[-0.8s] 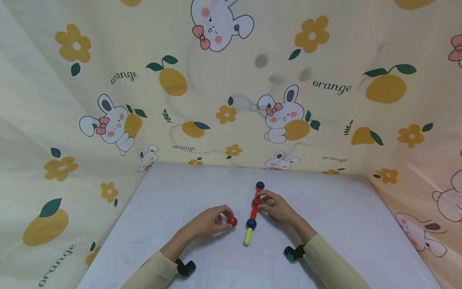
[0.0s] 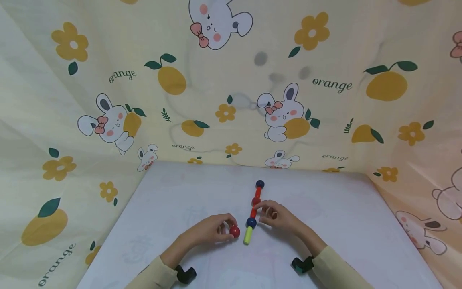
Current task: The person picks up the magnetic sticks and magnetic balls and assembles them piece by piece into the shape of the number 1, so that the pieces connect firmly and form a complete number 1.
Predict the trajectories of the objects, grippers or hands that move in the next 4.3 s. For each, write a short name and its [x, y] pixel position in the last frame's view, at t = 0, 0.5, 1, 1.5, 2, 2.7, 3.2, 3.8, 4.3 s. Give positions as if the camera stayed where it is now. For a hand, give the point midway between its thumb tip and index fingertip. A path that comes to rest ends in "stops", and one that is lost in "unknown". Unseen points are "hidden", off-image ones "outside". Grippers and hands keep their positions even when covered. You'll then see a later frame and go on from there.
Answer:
red magnetic ball: [235, 231] [236, 237] [238, 240] [239, 245] [240, 247] [241, 245] [242, 245] [243, 245] [247, 245]
left hand: [239, 232] [241, 236] [243, 241] [244, 244] [244, 246] [246, 245] [247, 245] [248, 245] [252, 245]
right hand: [261, 214] [258, 224] [255, 230] [252, 232] [251, 233] [252, 231] stops

